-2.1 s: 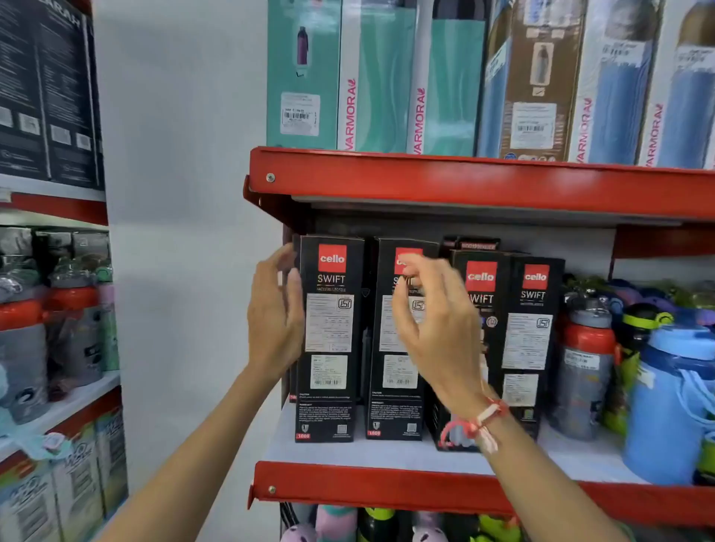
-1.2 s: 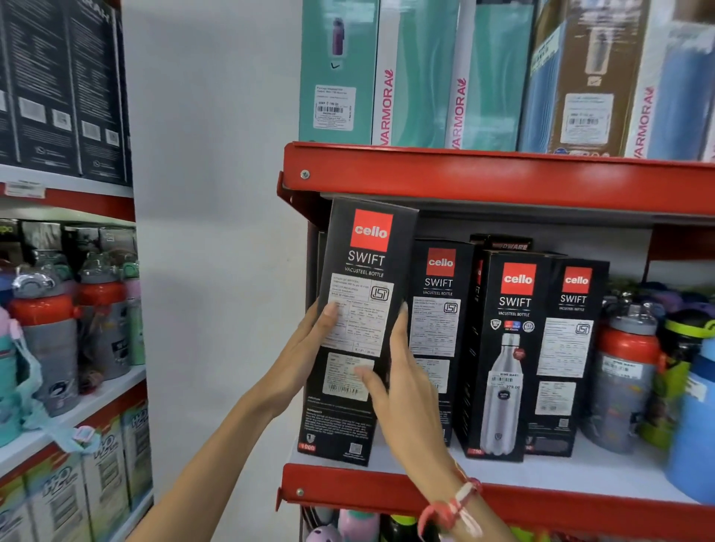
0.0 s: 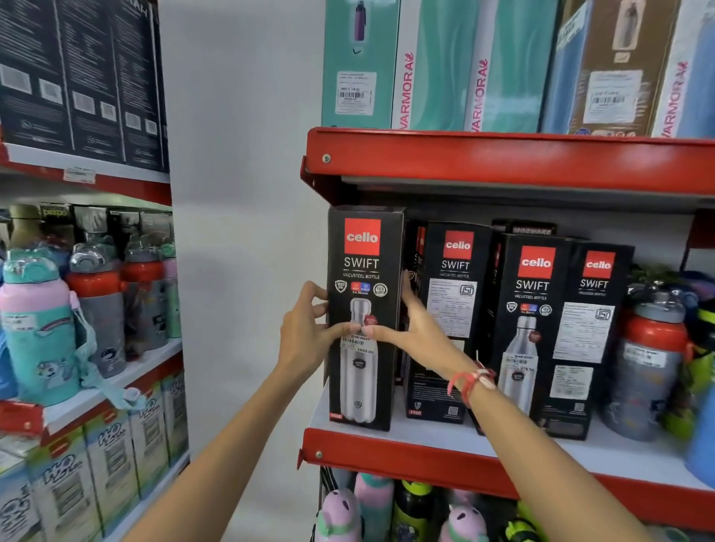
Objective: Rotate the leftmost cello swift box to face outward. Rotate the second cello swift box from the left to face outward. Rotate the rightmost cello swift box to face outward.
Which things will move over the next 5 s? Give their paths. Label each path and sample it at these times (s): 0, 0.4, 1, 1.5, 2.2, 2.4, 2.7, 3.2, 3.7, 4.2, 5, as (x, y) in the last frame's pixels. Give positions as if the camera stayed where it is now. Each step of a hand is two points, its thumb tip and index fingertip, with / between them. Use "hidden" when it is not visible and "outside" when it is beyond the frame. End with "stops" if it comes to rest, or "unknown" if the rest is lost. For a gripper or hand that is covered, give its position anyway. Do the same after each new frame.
black Cello Swift bottle box: (449, 321) (449, 321) (449, 319) (468, 324) (466, 327) (452, 320) (449, 326) stops
black Cello Swift bottle box: (583, 340) (583, 340) (583, 340) (583, 340) (583, 340) (583, 340) (583, 340) (583, 340) (584, 340) (608, 348) (650, 349)
left hand: (357, 325)/(326, 306) (364, 322)/(333, 304) (373, 319)/(374, 313) (413, 343)/(411, 317) (452, 365)/(425, 293) (452, 352)/(418, 293) (417, 338)/(408, 294) (436, 331)/(426, 295) (535, 346)/(540, 330) (555, 354)/(553, 327) (666, 387)/(607, 308)
right hand: (358, 327)/(393, 267) (366, 323)/(397, 279) (410, 328)/(480, 301) (424, 340)/(513, 286) (465, 337)/(495, 262) (452, 322)/(487, 259) (449, 329)/(483, 274) (536, 307)/(530, 298) (549, 338)/(631, 298) (591, 342)/(655, 295) (662, 351)/(655, 295)

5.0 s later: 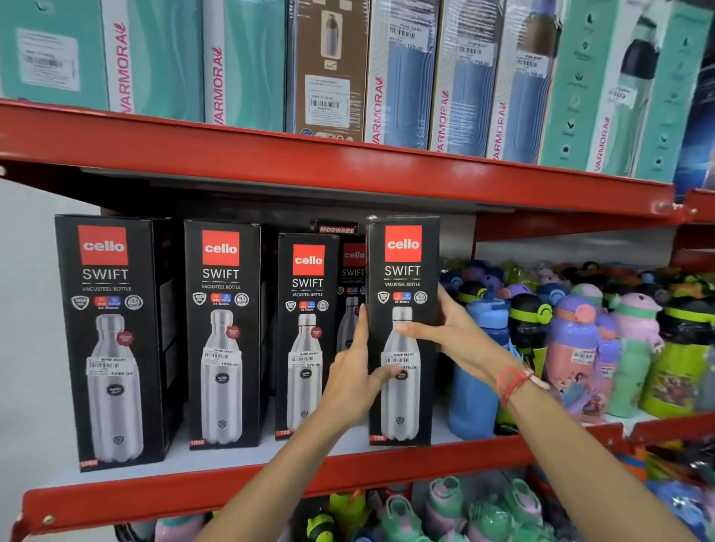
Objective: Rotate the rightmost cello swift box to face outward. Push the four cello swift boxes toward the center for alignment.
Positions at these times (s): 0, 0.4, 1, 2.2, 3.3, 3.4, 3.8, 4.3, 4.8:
black Cello Swift bottle box: (117, 341) (117, 341) (117, 341) (84, 353) stops
black Cello Swift bottle box: (225, 334) (225, 334) (225, 334) (225, 334) (220, 343) (218, 338) (211, 342) stops
black Cello Swift bottle box: (402, 331) (387, 336) stops
left hand: (403, 364)/(363, 298) (378, 362)/(350, 306) (314, 379)/(319, 357) outside/(19, 390) (160, 453)/(171, 403) (149, 457)/(170, 408) (261, 418)/(270, 391) (291, 410)/(272, 381) (285, 433)/(272, 398)
right hand: (396, 333)/(402, 284) (383, 338)/(392, 299) (373, 333)/(395, 304) (83, 455)/(142, 382) (239, 441)/(265, 380) (240, 447)/(262, 385) (305, 407)/(328, 377) (316, 416)/(334, 366) (325, 436)/(339, 380)

